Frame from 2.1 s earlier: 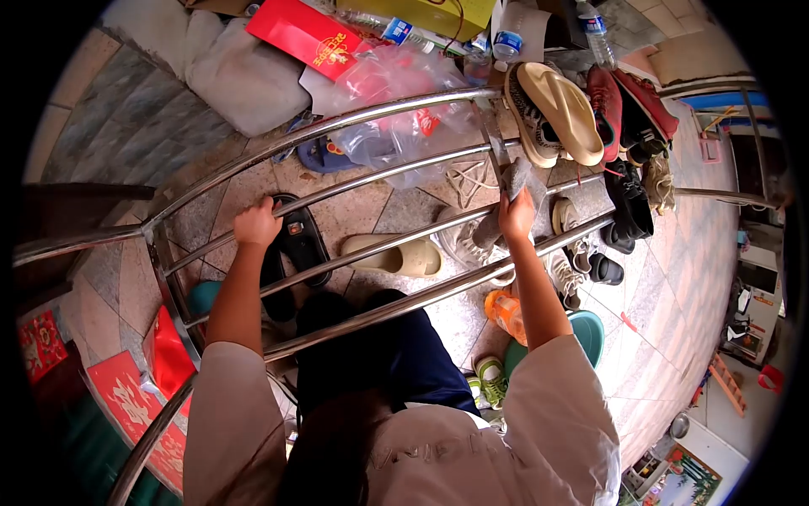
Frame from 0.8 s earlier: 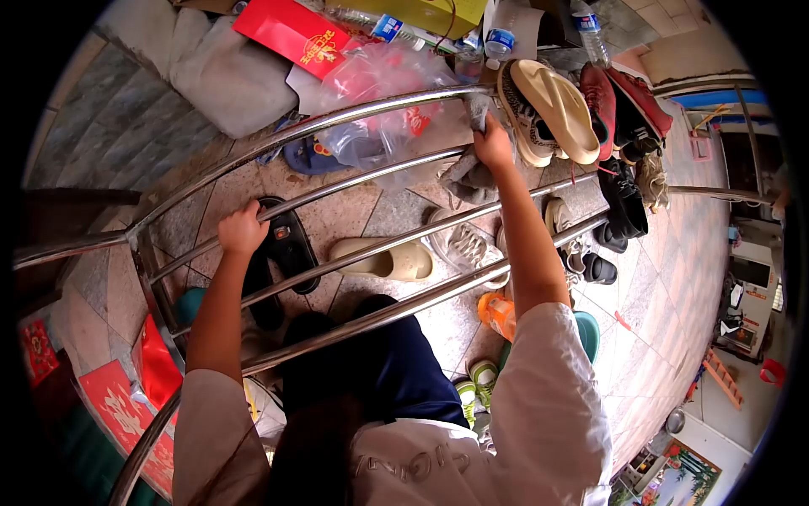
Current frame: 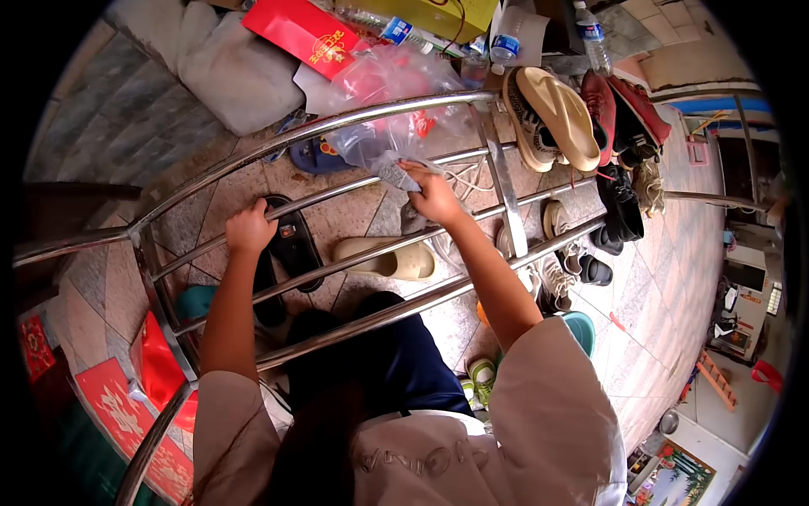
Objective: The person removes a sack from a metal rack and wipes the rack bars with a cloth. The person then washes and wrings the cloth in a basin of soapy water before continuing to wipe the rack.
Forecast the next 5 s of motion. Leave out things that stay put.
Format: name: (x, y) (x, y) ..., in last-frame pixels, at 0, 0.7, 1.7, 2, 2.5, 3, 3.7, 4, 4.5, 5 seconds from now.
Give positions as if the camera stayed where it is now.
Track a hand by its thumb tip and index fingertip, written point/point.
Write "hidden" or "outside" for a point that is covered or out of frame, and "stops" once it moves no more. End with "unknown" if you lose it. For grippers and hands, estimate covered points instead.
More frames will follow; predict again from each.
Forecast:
gray cleaning cloth: (403, 180) (519, 245) (518, 207) (522, 207) (510, 170) (508, 199) (505, 128) (487, 102) (504, 150) (485, 89)
right hand: (415, 190)/(399, 170) (498, 262)/(529, 246) (512, 217)/(529, 211) (524, 216)/(537, 212) (502, 181)/(520, 171) (508, 210)/(525, 205) (497, 130)/(512, 133) (481, 116)/(493, 110) (507, 144)/(512, 138) (488, 86)/(500, 89)

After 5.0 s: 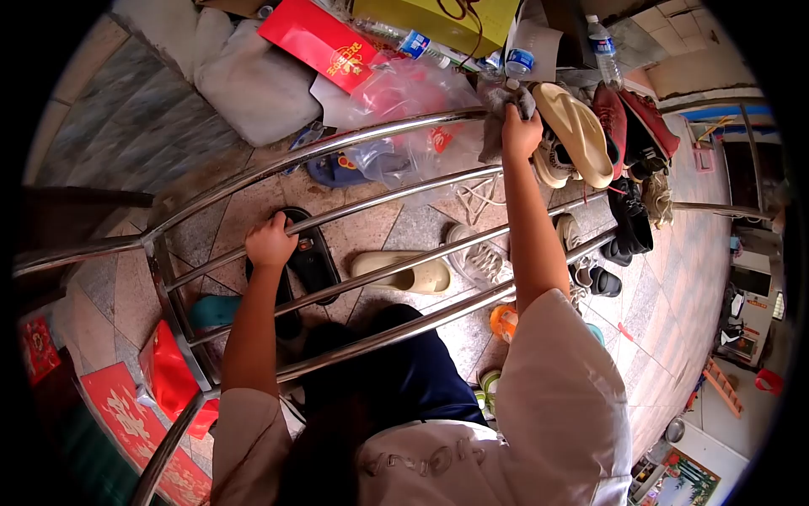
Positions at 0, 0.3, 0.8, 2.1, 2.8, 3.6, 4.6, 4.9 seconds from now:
gray cleaning cloth: (504, 108) (491, 90) (342, 127) (300, 138) (303, 143) (244, 172) (183, 209) (149, 232)
left hand: (288, 218)/(283, 227) (288, 220)/(283, 227) (289, 222)/(283, 226) (289, 224)/(285, 226) (292, 230)/(283, 224) (221, 266)/(209, 258) (232, 277)/(214, 255) (236, 280)/(217, 254)
right hand: (508, 105)/(519, 107) (478, 98)/(494, 99) (316, 141)/(332, 124) (276, 151)/(294, 131) (287, 139)/(310, 126) (233, 165)/(255, 143) (196, 221)/(183, 192) (162, 241)/(153, 210)

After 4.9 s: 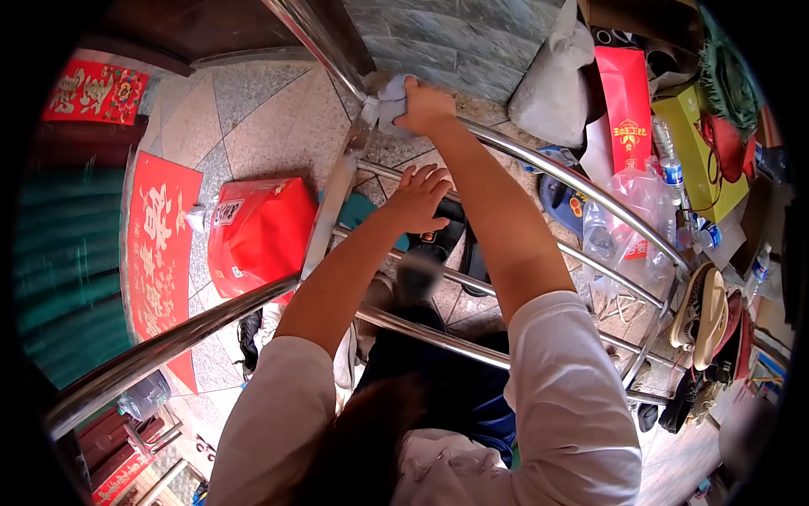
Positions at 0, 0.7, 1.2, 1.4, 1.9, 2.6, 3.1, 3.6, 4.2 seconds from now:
gray cleaning cloth: (392, 101) (579, 180) (515, 144) (444, 117) (500, 193) (414, 267) (358, 167) (361, 122) (327, 253)
left hand: (443, 221)/(447, 184) (437, 220)/(449, 187) (439, 219)/(450, 187) (438, 220)/(451, 186) (446, 219)/(446, 177) (422, 271)/(406, 249) (368, 183)/(351, 148) (367, 142)/(355, 113) (337, 277)/(331, 248)
right hand: (399, 121)/(412, 88) (582, 206)/(599, 179) (516, 169)/(532, 139) (445, 140)/(458, 109) (522, 212)/(505, 188) (420, 314)/(446, 274) (433, 349)/(446, 335) (427, 346)/(445, 337) (424, 348)/(444, 338)

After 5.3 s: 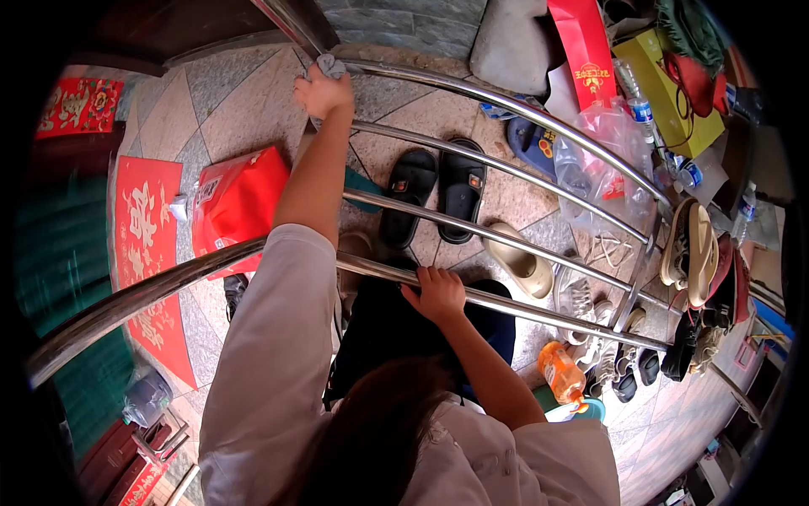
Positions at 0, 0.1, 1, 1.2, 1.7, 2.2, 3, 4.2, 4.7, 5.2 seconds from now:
gray cleaning cloth: (329, 70) (336, 72) (285, 192) (299, 150) (322, 98) (350, 99) (572, 196) (500, 234) (361, 191) (323, 184)
left hand: (346, 76)/(316, 68) (354, 81)/(329, 64) (300, 192)/(268, 189) (314, 154)/(281, 150) (342, 102)/(313, 93) (365, 111)/(350, 87) (577, 214)/(572, 182) (506, 255)/(511, 229) (372, 201)/(351, 179) (345, 202)/(330, 177)

